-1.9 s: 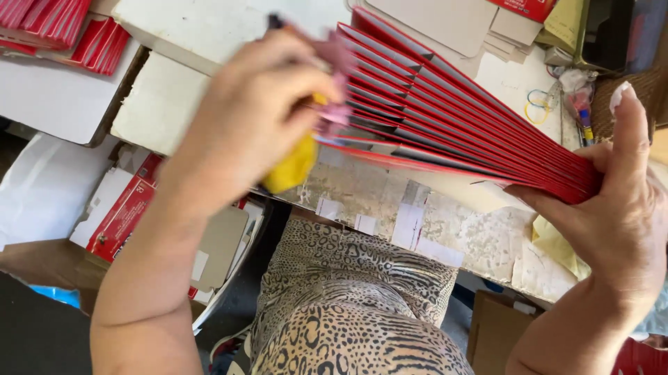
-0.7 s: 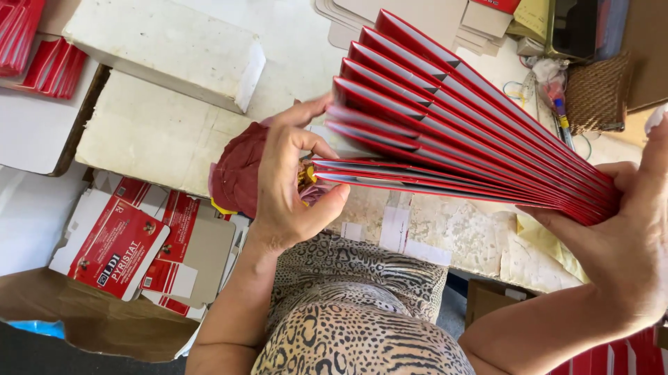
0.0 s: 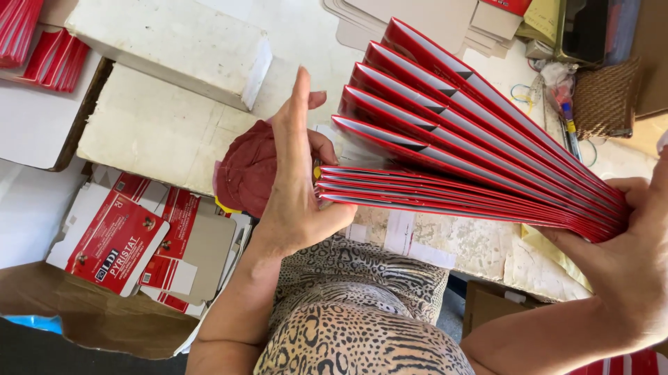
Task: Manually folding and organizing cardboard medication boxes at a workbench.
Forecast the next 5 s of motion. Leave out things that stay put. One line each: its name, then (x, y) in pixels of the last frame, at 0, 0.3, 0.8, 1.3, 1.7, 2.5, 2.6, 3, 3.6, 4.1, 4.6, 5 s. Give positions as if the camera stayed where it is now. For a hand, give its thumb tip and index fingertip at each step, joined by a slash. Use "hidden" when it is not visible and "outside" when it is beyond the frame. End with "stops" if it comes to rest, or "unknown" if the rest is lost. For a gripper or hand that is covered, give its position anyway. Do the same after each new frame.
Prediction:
stack of folded red cartons: (464, 158) (470, 163) (472, 164) (470, 155) (492, 170) (163, 57) (184, 70) (296, 140) (371, 185) (364, 189) (367, 191) (369, 193)
multicolored rag bundle: (261, 169) (261, 169) (261, 169) (261, 169) (261, 169) (261, 169) (286, 147) (637, 142) outside (640, 180) (603, 175) (597, 168)
left hand: (344, 194)/(299, 73) (346, 204)/(309, 91) (349, 204)/(337, 116) (379, 194)/(353, 64) (388, 178)/(381, 73) (76, 221)/(38, 191) unknown
right hand: (542, 220)/(614, 182) (549, 226)/(605, 206) (546, 228)/(604, 210) (538, 234)/outside (550, 259)/outside (343, 149)/(389, 92) (324, 151)/(365, 96) (639, 157)/(659, 145) (617, 172)/outside (606, 191)/outside (574, 172)/(596, 130) (606, 139)/(634, 104)

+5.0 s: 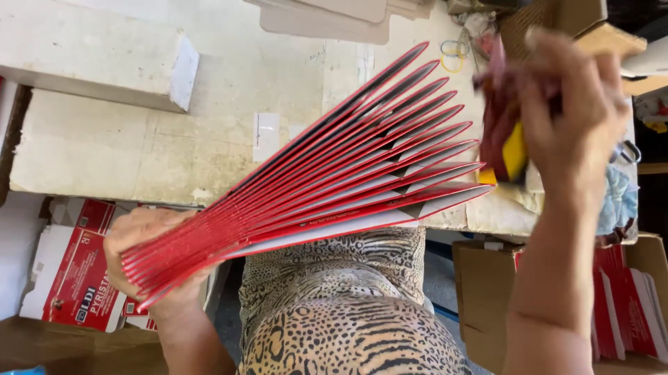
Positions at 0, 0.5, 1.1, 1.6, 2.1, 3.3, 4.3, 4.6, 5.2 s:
stack of folded red cartons: (303, 190) (310, 213) (344, 185) (350, 186) (352, 191) (350, 249) stops
multicolored rag bundle: (511, 115) (460, 69) stops
single red and white carton: hidden hidden outside outside hidden (389, 167) (401, 176) (429, 174) (382, 171)
left hand: (222, 252)/(161, 227) (195, 253)/(162, 209) (367, 163)/(348, 113) (370, 174)/(348, 113) (368, 177)/(347, 115) (259, 126)/(271, 96) (293, 156)/(276, 114) (324, 193)/(285, 138) (313, 189)/(271, 138)
right hand: (521, 83)/(534, 41) (454, 188)/(506, 81) (437, 105)/(467, 58) outside unknown

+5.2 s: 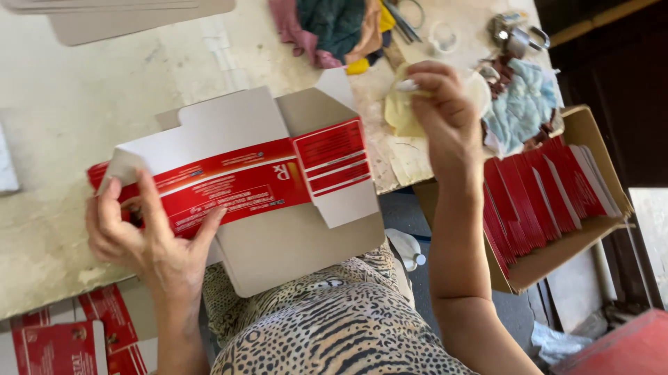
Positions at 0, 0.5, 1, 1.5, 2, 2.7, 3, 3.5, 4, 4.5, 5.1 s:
stack of folded red cartons: (297, 260) (297, 260) (297, 260) (297, 260) (297, 260) (297, 260) (297, 260) (258, 212) (148, 149) (161, 202) (165, 126)
single red and white carton: (256, 185) (250, 194) (238, 194) (237, 202) (221, 222) (250, 243) (227, 219) (230, 229) hidden hidden hidden
left hand: (218, 215)/(139, 183) (223, 217)/(137, 183) (219, 213)/(144, 212) (206, 217)/(128, 207) (193, 177)/(193, 161) (245, 231)/(229, 234) (198, 190)/(173, 178) (214, 233)/(189, 187) (160, 198)/(49, 147) (156, 222)/(94, 202) (56, 297)/outside
right hand: (425, 99)/(416, 85) (368, 103)/(340, 96) (176, 182)/(108, 183) (301, 140)/(310, 104) (271, 221)/(248, 118) (285, 190)/(199, 112) (281, 134)/(290, 81) (260, 213)/(205, 119) (204, 177)/(5, 16) (147, 167)/(91, 76) (288, 148)/outside

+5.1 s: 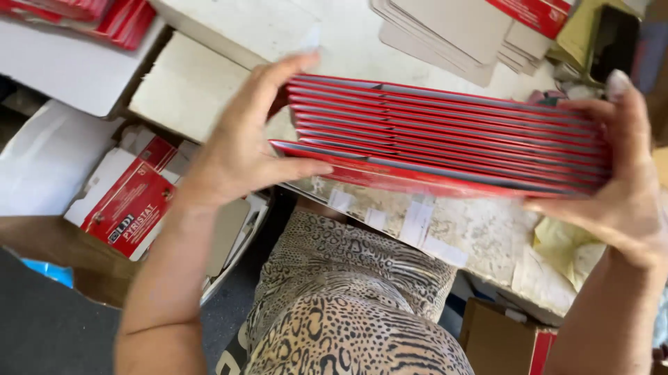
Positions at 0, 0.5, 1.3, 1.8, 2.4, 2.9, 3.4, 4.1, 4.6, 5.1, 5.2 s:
stack of folded red cartons: (444, 135) (439, 165) (441, 174) (443, 171) (448, 156) (446, 169) (463, 172) (454, 184) (389, 172) (401, 160) (392, 164)
left hand: (335, 184)/(320, 72) (364, 193)/(329, 122) (345, 130)/(379, 105) (395, 116)/(379, 91) (333, 184)/(291, 85) (337, 200)/(299, 105) (334, 192)/(299, 126) (333, 185)/(297, 133) (292, 184)/(247, 134) (302, 188)/(253, 134) (302, 201)/(249, 136)
right hand: (522, 212)/(614, 86) (522, 203)/(616, 111) (537, 209)/(617, 122) (529, 210)/(610, 125) (528, 232)/outside (522, 221)/(626, 153) (601, 181)/outside (540, 154)/(592, 70) (546, 172)/(592, 123) (514, 196)/(637, 103) (512, 184)/(624, 107)

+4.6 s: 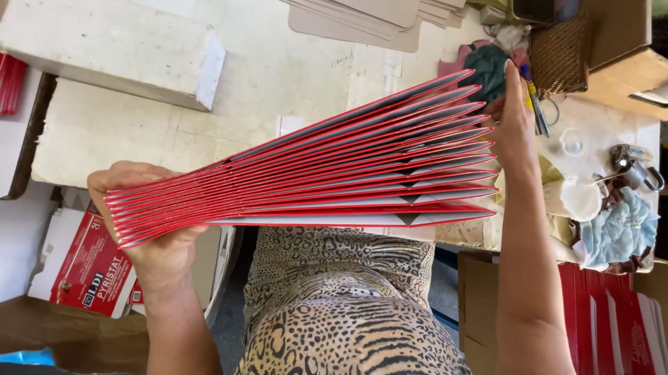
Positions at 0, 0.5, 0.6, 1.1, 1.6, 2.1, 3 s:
stack of folded red cartons: (308, 179) (316, 164) (316, 168) (193, 192) (9, 194) (151, 81) (117, 96)
long white block: (115, 50) (115, 50) (115, 50) (115, 50) (225, 40) (345, 29) outside
left hand: (204, 223)/(142, 183) (217, 224)/(146, 182) (220, 237)/(139, 187) (67, 292)/(73, 289) outside (55, 132)/(53, 137) (33, 151)/(26, 146)
right hand: (486, 122)/(516, 62) (439, 169)/(534, 42) (435, 157)/(524, 48) (161, 2)/outside (227, 78)/(191, 17) (354, 71)/outside outside

